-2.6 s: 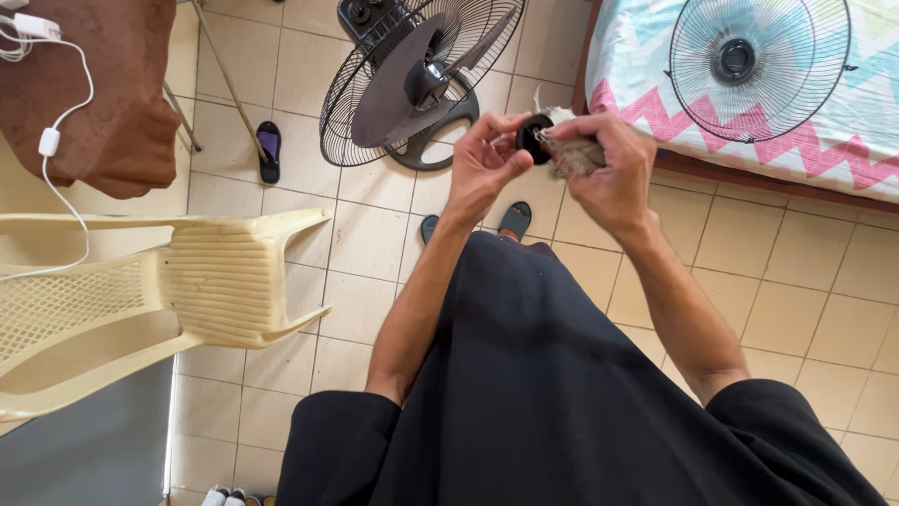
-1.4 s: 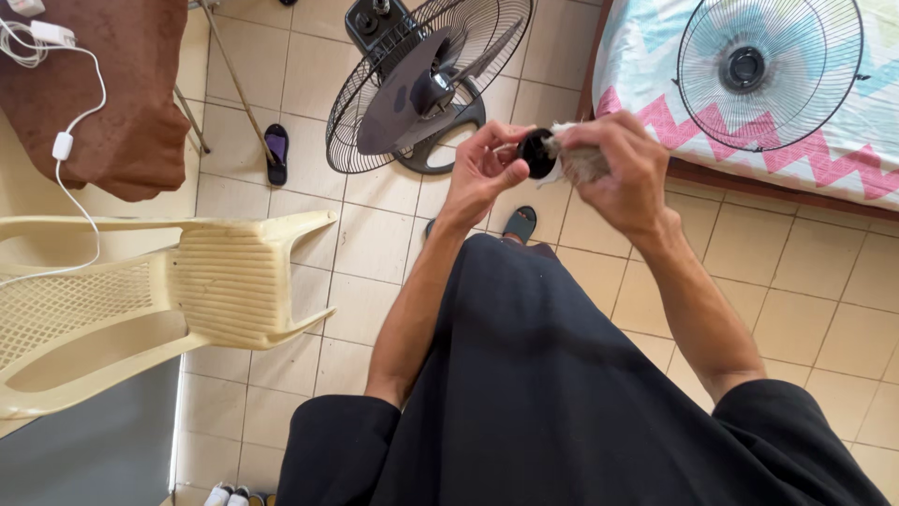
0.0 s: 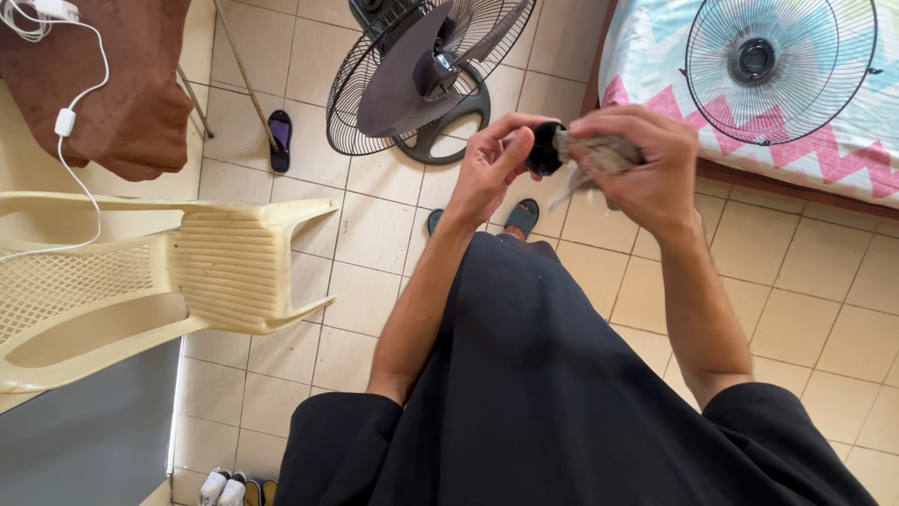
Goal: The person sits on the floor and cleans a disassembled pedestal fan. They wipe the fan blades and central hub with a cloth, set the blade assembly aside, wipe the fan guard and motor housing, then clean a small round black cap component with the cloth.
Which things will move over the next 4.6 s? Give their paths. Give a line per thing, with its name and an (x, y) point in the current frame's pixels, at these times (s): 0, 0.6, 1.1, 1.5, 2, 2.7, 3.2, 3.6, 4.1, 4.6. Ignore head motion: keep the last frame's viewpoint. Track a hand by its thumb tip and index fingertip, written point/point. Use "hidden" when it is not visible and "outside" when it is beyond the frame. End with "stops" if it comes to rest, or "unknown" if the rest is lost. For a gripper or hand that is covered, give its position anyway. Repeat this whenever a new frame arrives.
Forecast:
round black fan cap: (545, 148) (542, 152) (545, 148) (545, 147) (545, 140) (544, 129) (547, 135) (552, 125) (548, 142) (551, 146)
frayed gray cloth: (596, 159) (579, 169) (575, 170) (582, 157) (576, 156) (579, 150) (579, 150) (582, 153) (590, 161) (586, 168)
left hand: (526, 135)/(550, 127) (530, 142)/(548, 132) (535, 135)/(551, 128) (533, 132)/(550, 125) (534, 119)/(549, 127) (528, 106)/(545, 117) (534, 109)/(549, 121) (547, 149)/(552, 96) (526, 130)/(555, 143) (526, 127)/(555, 154)
right hand: (585, 152)/(586, 127) (573, 159)/(561, 137) (580, 165)/(562, 128) (581, 157)/(571, 128) (583, 150)/(573, 122) (580, 150)/(573, 110) (576, 149)/(570, 115) (573, 152)/(580, 117) (590, 160)/(577, 126) (587, 158)/(576, 130)

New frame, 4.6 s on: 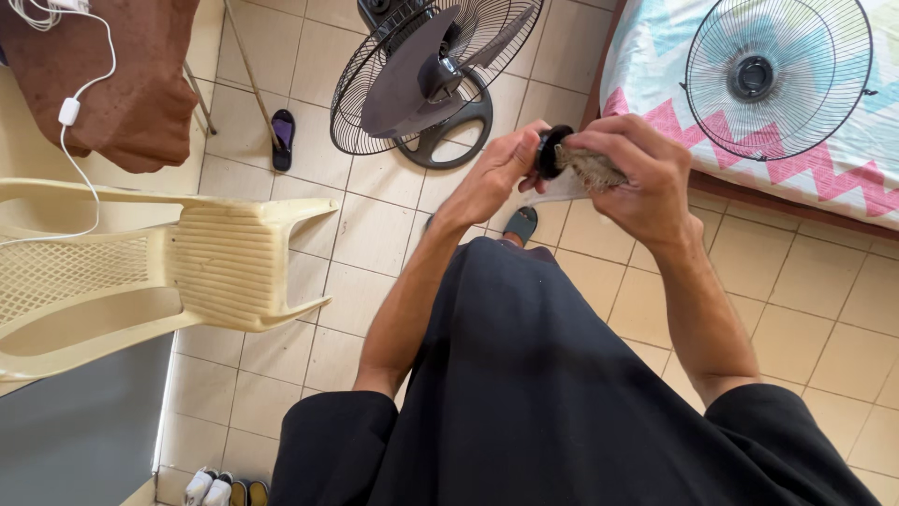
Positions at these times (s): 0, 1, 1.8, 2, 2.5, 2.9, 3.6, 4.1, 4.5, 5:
round black fan cap: (552, 150) (542, 153) (534, 159) (535, 172) (536, 150) (547, 133) (537, 122) (536, 126) (520, 121) (537, 132)
frayed gray cloth: (586, 173) (595, 182) (590, 190) (581, 192) (566, 177) (582, 155) (568, 156) (566, 156) (578, 162) (570, 151)
left hand: (528, 131)/(555, 158) (512, 130)/(555, 152) (512, 129)/(536, 179) (528, 133)/(531, 187) (521, 102)/(539, 120) (546, 156)/(541, 121) (529, 139)/(537, 106) (525, 133)/(536, 109) (512, 125)/(518, 99) (539, 154)/(533, 107)
right hand: (587, 163)/(577, 135) (585, 162)/(593, 136) (577, 177)/(577, 147) (592, 189)/(566, 157) (564, 166)/(565, 138) (574, 143)/(576, 119) (569, 153)/(568, 122) (578, 153)/(561, 121) (574, 152)/(572, 116) (560, 150)/(562, 115)

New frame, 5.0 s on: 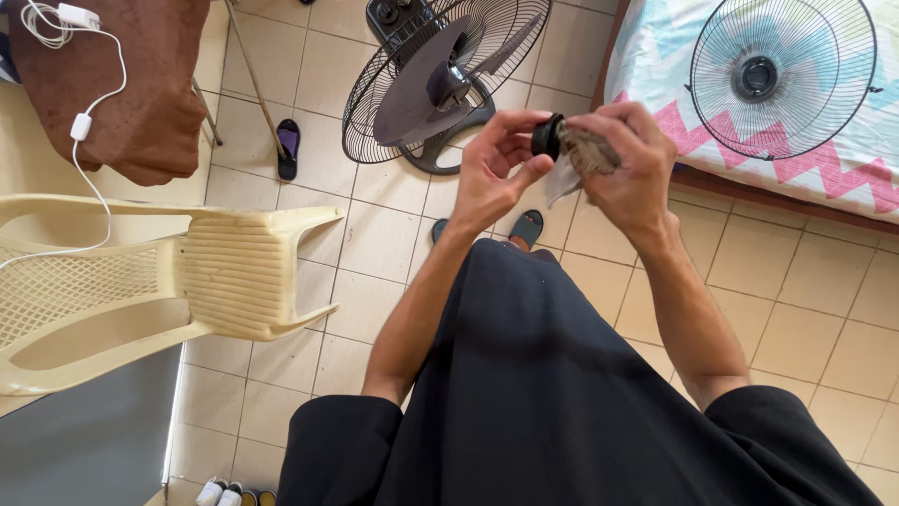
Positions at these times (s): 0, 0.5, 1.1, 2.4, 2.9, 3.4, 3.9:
round black fan cap: (548, 138) (546, 143) (547, 151) (544, 138) (542, 120) (542, 125) (537, 129)
frayed gray cloth: (582, 156) (574, 184) (578, 173) (576, 152) (574, 152) (578, 152) (571, 147)
left hand: (551, 159)/(543, 113) (553, 174)/(540, 123) (535, 158)/(547, 128) (535, 127)/(550, 122) (546, 143)/(554, 112) (549, 130)/(545, 119) (544, 131)/(541, 123)
right hand: (571, 155)/(573, 121) (563, 171)/(571, 143) (582, 174)/(578, 138) (584, 157)/(573, 120) (564, 155)/(570, 123) (577, 151)/(581, 119) (574, 153)/(568, 118)

